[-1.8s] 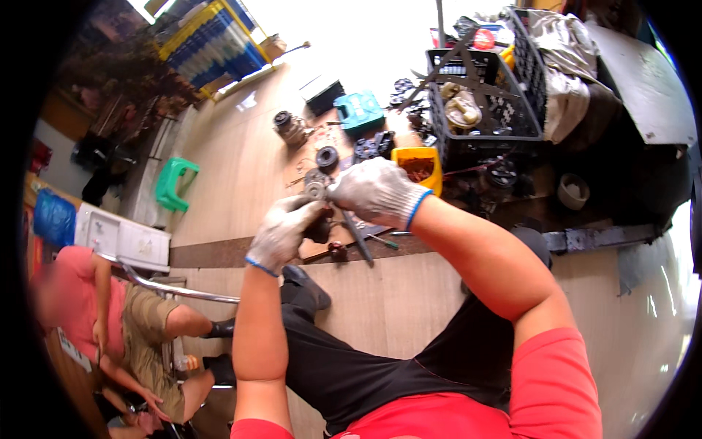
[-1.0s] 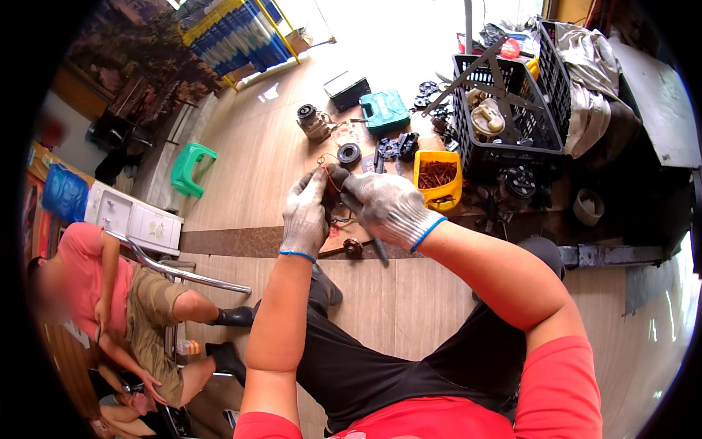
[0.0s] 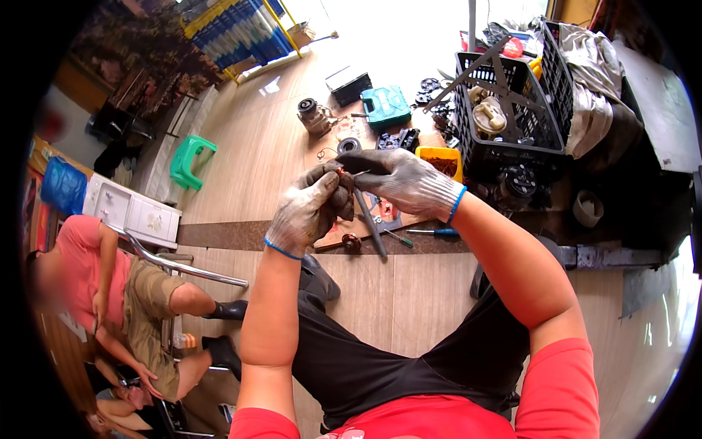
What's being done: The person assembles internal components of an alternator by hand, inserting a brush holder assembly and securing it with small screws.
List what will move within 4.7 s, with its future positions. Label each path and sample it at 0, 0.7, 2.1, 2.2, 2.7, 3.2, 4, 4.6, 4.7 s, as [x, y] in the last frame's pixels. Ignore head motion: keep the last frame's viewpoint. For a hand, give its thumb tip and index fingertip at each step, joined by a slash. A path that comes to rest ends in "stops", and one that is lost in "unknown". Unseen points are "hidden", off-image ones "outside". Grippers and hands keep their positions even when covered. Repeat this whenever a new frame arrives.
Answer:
copper wire bundle: [340, 173] [347, 170] [358, 152] [358, 154] [371, 150] [366, 152] [370, 157] [374, 168] [377, 164]
left hand: [328, 170]/[339, 171] [339, 162]/[342, 157] [353, 164]/[354, 165] [356, 164]/[354, 164] [362, 160]/[359, 154] [351, 158]/[364, 161] [359, 161]/[374, 168] [376, 176]/[380, 183] [375, 178]/[378, 177]
right hand: [352, 180]/[348, 165] [354, 180]/[356, 178] [368, 156]/[371, 156] [375, 156]/[371, 158] [384, 151]/[379, 153] [372, 153]/[358, 136] [367, 152]/[362, 156] [369, 149]/[366, 160] [372, 148]/[367, 158]

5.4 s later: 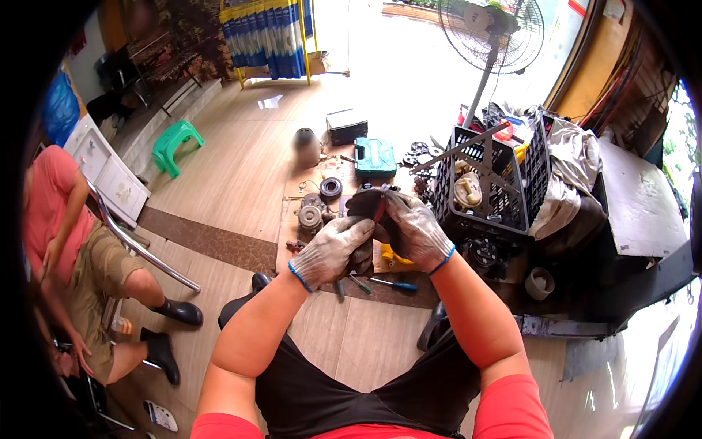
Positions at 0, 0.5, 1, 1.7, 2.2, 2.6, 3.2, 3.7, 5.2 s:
copper wire bundle: [380, 211] [376, 211] [375, 207] [374, 204] [374, 191] [373, 192] [361, 203] [364, 206] [381, 200]
left hand: [370, 219]/[384, 236] [367, 219]/[381, 237] [372, 215]/[381, 229] [371, 219]/[371, 218] [368, 211]/[363, 219] [358, 211]/[369, 227] [362, 210]/[368, 218] [342, 227]/[341, 220] [353, 223]/[353, 216]
right hand: [388, 192]/[365, 196] [378, 196]/[366, 202] [378, 186]/[367, 197] [379, 177]/[368, 184] [393, 167]/[373, 170] [364, 194]/[357, 197] [361, 189]/[359, 195] [385, 201]/[384, 175] [388, 221]/[390, 226]

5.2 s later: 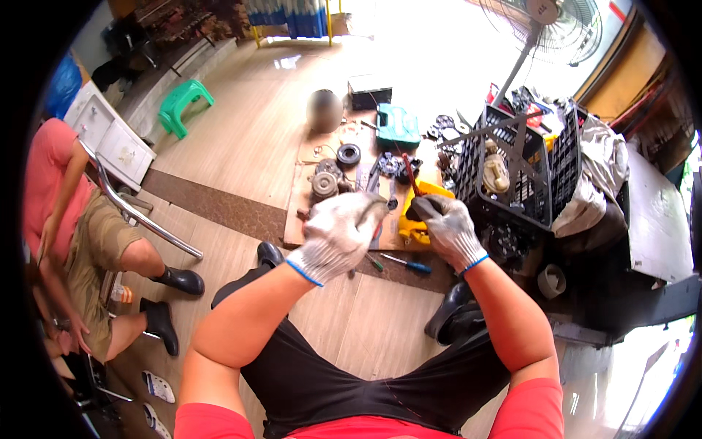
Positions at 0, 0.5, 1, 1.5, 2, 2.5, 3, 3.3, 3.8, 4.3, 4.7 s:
copper wire bundle: [411, 178] [381, 188] [383, 188] [387, 195] [393, 209] [399, 213] [392, 208] [387, 205] [393, 213] [390, 213] [384, 212]
left hand: [380, 205]/[380, 195] [382, 183]/[393, 185] [389, 190]/[394, 195] [385, 204]/[382, 198] [382, 216]/[378, 211] [388, 222]/[389, 214] [381, 211]/[383, 211] [379, 205]/[379, 201] [379, 222]/[384, 213] [372, 224]/[371, 221] [368, 207]/[371, 194]
right hand: [417, 203]/[418, 208] [377, 219]/[372, 223] [373, 224]/[368, 229] [415, 197]/[406, 174] [419, 210]/[420, 203] [414, 209]/[416, 202] [406, 217]/[410, 209] [402, 220]/[409, 214] [402, 213]/[404, 208] [401, 219]/[403, 211] [393, 217]/[394, 212]

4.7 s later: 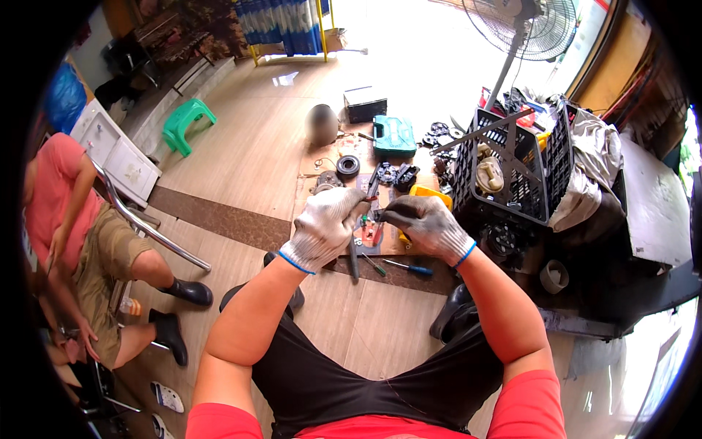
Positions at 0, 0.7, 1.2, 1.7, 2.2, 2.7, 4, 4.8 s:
copper wire bundle: [376, 212] [379, 203] [378, 202] [378, 191] [367, 185] [380, 176] [376, 182] [371, 182]
left hand: [362, 208]/[364, 196] [377, 216]/[380, 200] [375, 217]/[384, 223] [369, 197]/[368, 191] [364, 192]/[372, 198] [367, 182]/[377, 193] [374, 194]/[371, 197] [369, 190]/[369, 197]
right hand: [385, 216]/[387, 213] [385, 203]/[384, 198] [384, 206]/[381, 197] [380, 184]/[384, 186] [381, 179]/[381, 188] [388, 169]/[388, 172] stops

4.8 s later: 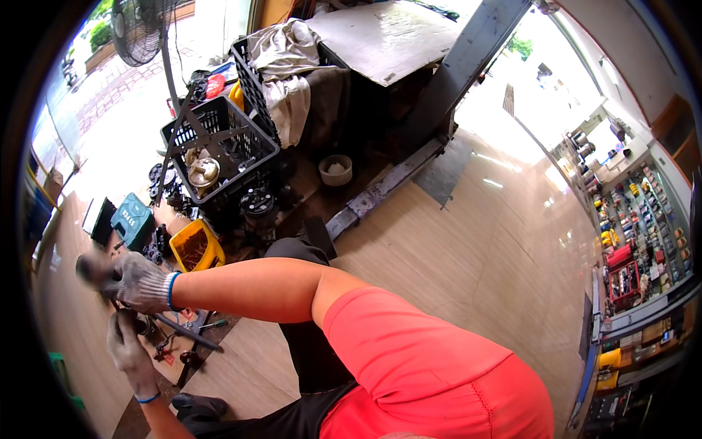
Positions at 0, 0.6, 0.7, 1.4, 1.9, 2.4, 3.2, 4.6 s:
copper wire bundle: [115, 304] [117, 302] [115, 302] [119, 302] [121, 299] [119, 301] [127, 304] [129, 286]
left hand: [120, 311]/[130, 310] [120, 309]/[125, 310] [115, 311]/[130, 310] [124, 309]/[125, 313] [124, 311]/[138, 313] [126, 311]/[138, 311] [131, 314]/[135, 319] [133, 301]/[135, 304]
right hand: [108, 288]/[116, 289] [112, 287]/[111, 285] [110, 287]/[110, 287] [115, 288]/[118, 288] [109, 285]/[119, 287] [111, 288]/[118, 286] [124, 296]/[129, 294] [123, 275]/[125, 277]

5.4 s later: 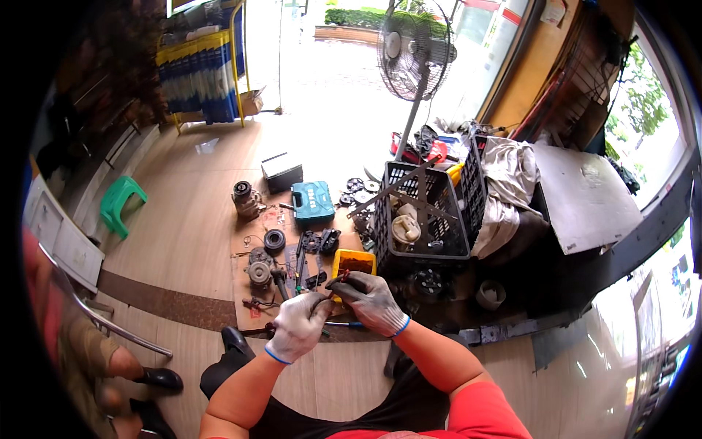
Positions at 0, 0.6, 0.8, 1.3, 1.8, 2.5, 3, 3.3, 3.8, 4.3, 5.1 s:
copper wire bundle: [339, 281] [342, 278] [341, 278] [336, 279] [332, 283] [314, 287] [314, 274] [314, 272] [315, 271] [318, 268] [318, 281]
left hand: [330, 302]/[333, 306] [331, 302]/[329, 307] [329, 302]/[336, 317] [325, 301]/[333, 313] [326, 300]/[321, 305] [313, 299]/[313, 295] [309, 288]/[313, 290] [308, 290]/[306, 285] [309, 287]/[305, 284] [306, 286]/[315, 293] [312, 295]/[312, 299]
right hand: [336, 287]/[333, 289] [337, 287]/[332, 286] [337, 288]/[334, 289] [335, 283]/[333, 288] [332, 284]/[330, 286] [322, 280]/[320, 277] [319, 281]/[318, 275] [317, 279]/[318, 275] [323, 275]/[325, 277] [324, 277]/[324, 280] [324, 281]/[322, 279]

